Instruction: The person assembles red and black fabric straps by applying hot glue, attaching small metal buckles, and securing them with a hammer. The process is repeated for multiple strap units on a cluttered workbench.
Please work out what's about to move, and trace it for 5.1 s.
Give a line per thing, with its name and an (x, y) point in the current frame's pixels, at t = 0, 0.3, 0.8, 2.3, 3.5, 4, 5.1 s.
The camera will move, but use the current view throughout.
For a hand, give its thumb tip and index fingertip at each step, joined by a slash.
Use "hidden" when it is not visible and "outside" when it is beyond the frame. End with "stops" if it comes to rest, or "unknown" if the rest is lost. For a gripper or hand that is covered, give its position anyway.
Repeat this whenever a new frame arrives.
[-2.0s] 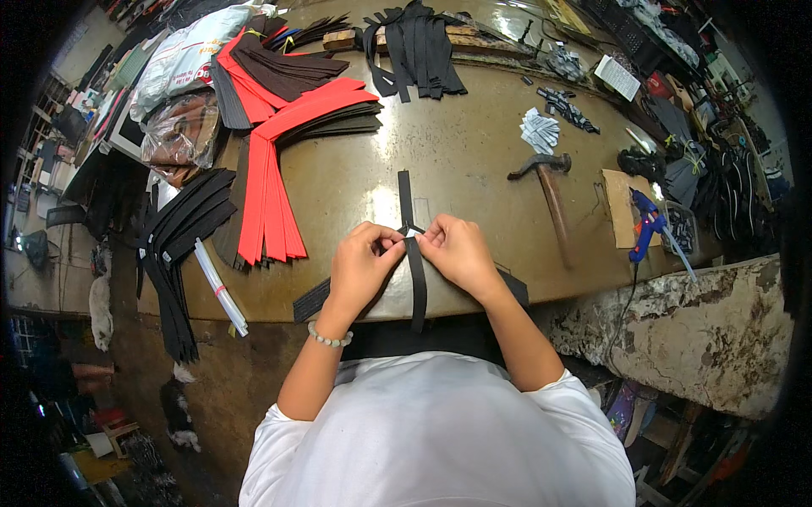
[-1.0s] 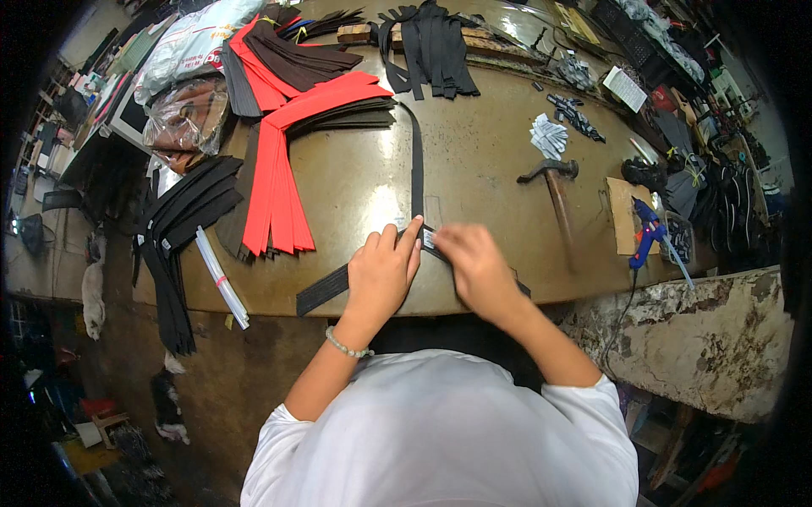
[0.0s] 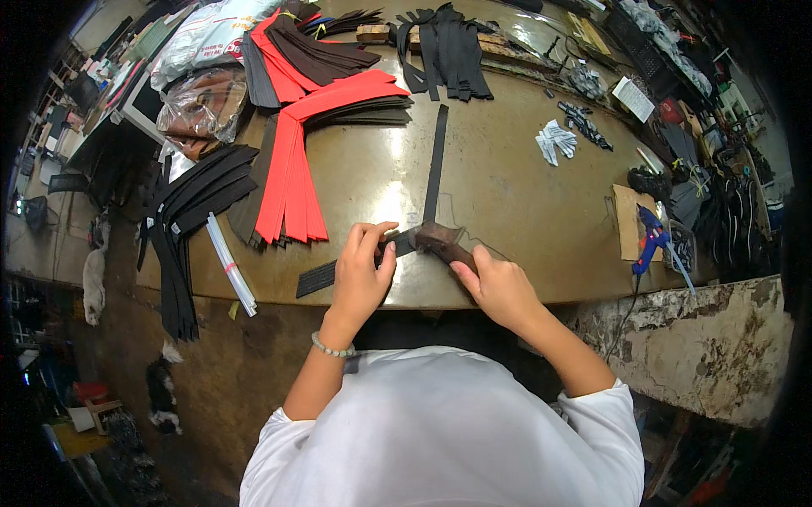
black V-shaped strap with thin tail: (411, 240) (432, 237) (428, 240) hidden hidden hidden hidden
wooden-handled claw hammer: (453, 252) (549, 197) (578, 204) stops
thin black fabric strip: hidden hidden hidden hidden (429, 151) (426, 182) (417, 191)
left hand: (390, 248)/(394, 228) (439, 245)/(427, 229) (405, 259)/(398, 235) (318, 471)/(339, 475) (431, 251)/(428, 258) (419, 276)/(408, 274) (421, 316)/(423, 289)
right hand: (454, 266)/(479, 265) (549, 212)/(558, 219) (576, 218)/(593, 229) (503, 175)/(511, 163) (428, 267)/(434, 265) (427, 153)/(419, 149) (641, 228)/(658, 235)

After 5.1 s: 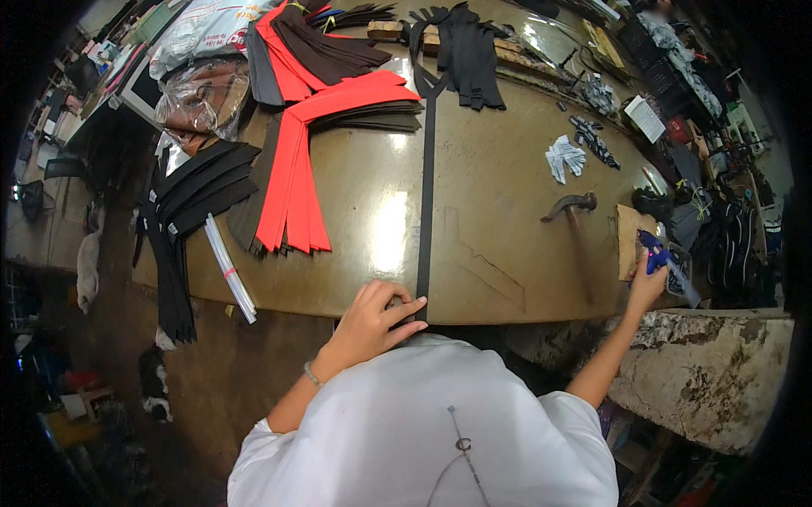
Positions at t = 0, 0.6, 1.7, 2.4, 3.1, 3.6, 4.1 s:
blue hot glue gun: (655, 252) (486, 230) (646, 244) (645, 243) (645, 243) (647, 245) (524, 208)
red V-shaped fabric strap: hidden hidden (296, 117) (421, 181) (427, 221) (433, 224) (432, 227)
left hand: (420, 328)/(424, 302) (419, 328)/(423, 303) (303, 132)/(281, 125) (403, 201)/(396, 168) (413, 222)/(406, 215) (422, 234)/(431, 223) (413, 236)/(410, 225)
right hand: (640, 248)/(656, 255) (475, 246)/(487, 216) (617, 261)/(625, 285) (438, 201)/(441, 181) (440, 227)/(443, 216) (611, 246)/(629, 263) (530, 223)/(543, 195)

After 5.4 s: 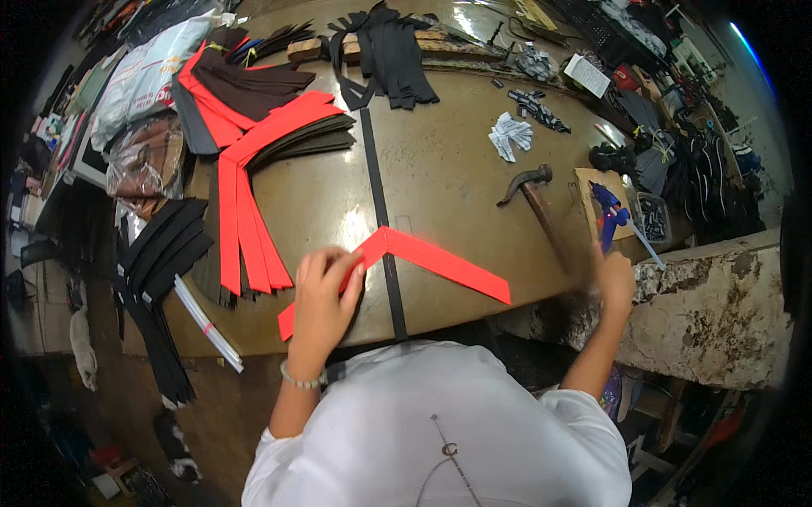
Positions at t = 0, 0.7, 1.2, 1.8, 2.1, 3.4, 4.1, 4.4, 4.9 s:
wooden-handled claw hammer: (539, 209) (539, 209) (539, 209) (539, 209) (539, 209) (539, 209) (539, 209) (534, 200) (429, 260)
thin black fabric strip: (381, 215) (381, 215) (381, 215) (387, 243) (389, 242) (380, 211) (379, 207) (378, 208) (377, 198)
red V-shaped fabric strap: (384, 240) (385, 240) (392, 258) (391, 258) (391, 257) (399, 260) (401, 258) (392, 260) (382, 257)
small dark label: hidden (527, 106) (400, 265) (397, 262) (398, 262) (398, 258) (400, 257) (401, 260) (408, 249)
left hand: (358, 269)/(356, 255) (357, 282)/(357, 265) (365, 299)/(365, 284) (397, 328)/(402, 291) (387, 285)/(385, 271) (396, 268)/(392, 243) (394, 268)/(392, 242) (365, 287)/(364, 272) (367, 282)/(359, 265)
right hand: (597, 244)/(608, 266) (522, 106)/(527, 109) (405, 265)/(406, 253) (401, 259)/(405, 243) (402, 260)/(405, 246) (413, 240)/(412, 230) (438, 265)/(418, 244) (531, 200)/(544, 195) (423, 277)/(445, 276)

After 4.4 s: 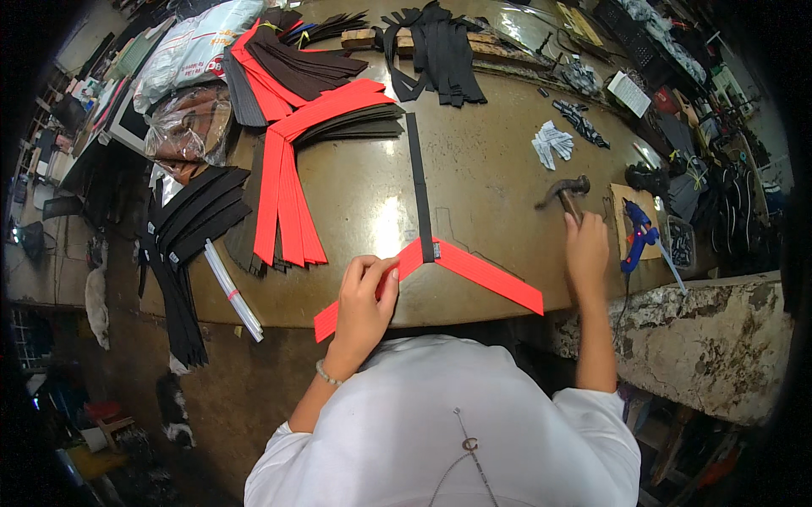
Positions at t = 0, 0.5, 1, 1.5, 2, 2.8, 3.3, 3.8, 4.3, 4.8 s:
wooden-handled claw hammer: (570, 209) (464, 254) (556, 203) (561, 212) stops
blue hot glue gun: (641, 233) (641, 233) (641, 233) (641, 233) (641, 233) (641, 233) (646, 208) (480, 216) (483, 269) (651, 237)
thin black fabric strip: (421, 196) (418, 187) (452, 185) (475, 204) (435, 262) (445, 269) (436, 265) stops
red V-shaped fabric strap: (428, 250) (418, 246) (456, 237) (442, 247) (446, 240) (439, 241) (436, 238) (429, 239) stops
small dark label: (436, 251) (444, 241) (453, 230) hidden hidden hidden hidden hidden hidden hidden
left hand: (398, 273)/(398, 258) (400, 268)/(394, 251) (420, 254)/(419, 244) (427, 242)/(421, 230) (415, 244)/(411, 233) (423, 249)/(432, 230) (412, 263)/(414, 246) stops
right hand: (567, 209)/(579, 206) (456, 270)/(476, 272) (536, 208)/(547, 197) (435, 241)/(431, 243) (434, 242)/(420, 217) (455, 310)/(440, 297) (634, 206)/(640, 210) (473, 231)/(487, 194) (479, 283)/(489, 245) (640, 238)/(641, 264)

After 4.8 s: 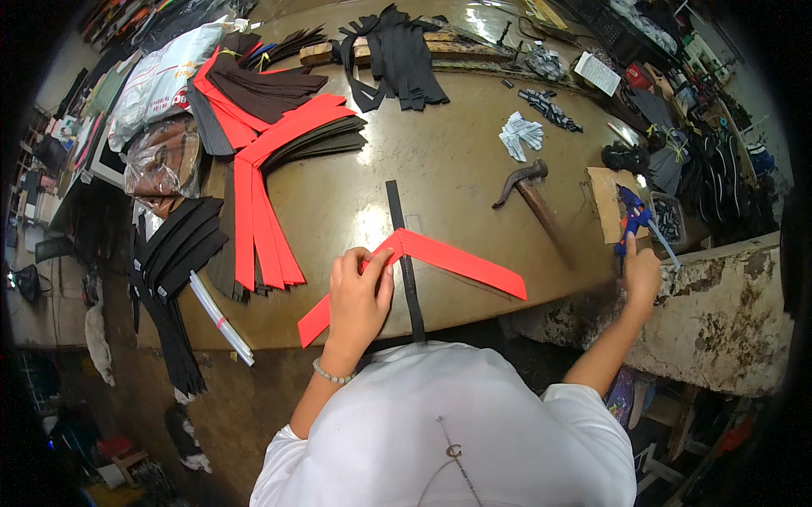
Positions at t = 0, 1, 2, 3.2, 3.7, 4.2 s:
small white label: hidden (413, 298) (401, 259) (402, 285) (404, 286) (404, 256)
bunch of white labels: hidden hidden hidden (365, 301) (368, 300) (374, 272)
left hand: (388, 272)/(387, 252) (418, 309)/(422, 300) (395, 284)/(416, 269) (388, 289)/(388, 286) (394, 288)/(393, 280) (395, 259)/(388, 260)
right hand: (623, 219)/(628, 245) (427, 299)/(422, 288) (420, 309)/(403, 288) (409, 287)/(401, 279) (410, 285)/(403, 279) (408, 251)/(410, 251)

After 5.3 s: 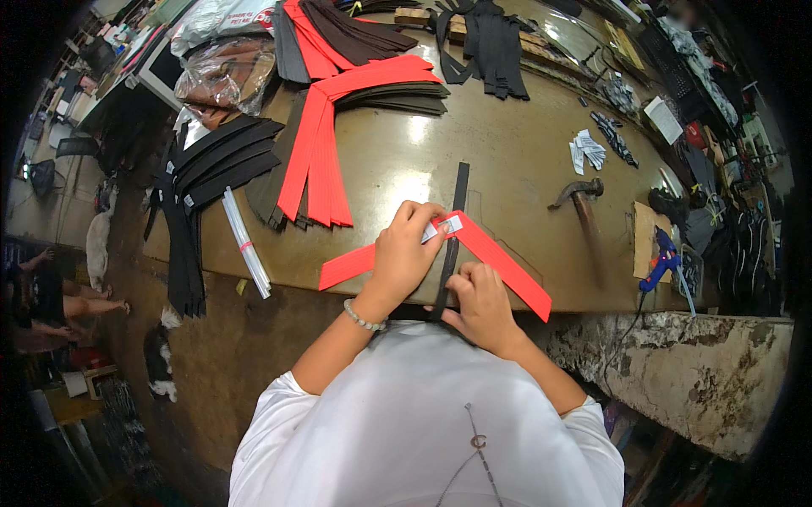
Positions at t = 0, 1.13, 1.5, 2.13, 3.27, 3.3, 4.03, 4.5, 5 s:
wooden-handled claw hammer: (586, 219) (586, 219) (581, 215) (481, 243) (599, 232) (600, 230) (599, 229) (612, 219) (612, 219)
thin black fabric strip: (450, 253) (469, 161) (465, 170) (459, 171) (149, 182) (149, 177) hidden hidden hidden
red V-shaped fabric strap: (458, 224) (462, 228) (463, 227) (447, 222) (171, 171) stops
thin black fabric strip: hidden hidden hidden hidden hidden hidden (443, 35) (439, 102) (450, 195)
left hand: (444, 228)/(439, 216) (456, 235)/(455, 214) (451, 235)/(455, 210) (430, 217)/(436, 199) (165, 184)/(152, 187) (166, 180)/(151, 183) (437, 50)/(420, 56) (424, 151)/(420, 167) (430, 285)/(421, 287)
right hand: (448, 306)/(446, 279) (495, 152)/(491, 136) (575, 221)/(587, 219) (478, 262)/(488, 272) (591, 234)/(605, 242) (592, 235)/(606, 242) (584, 237)/(598, 241) (471, 192)/(453, 194) (451, 106)/(451, 111)

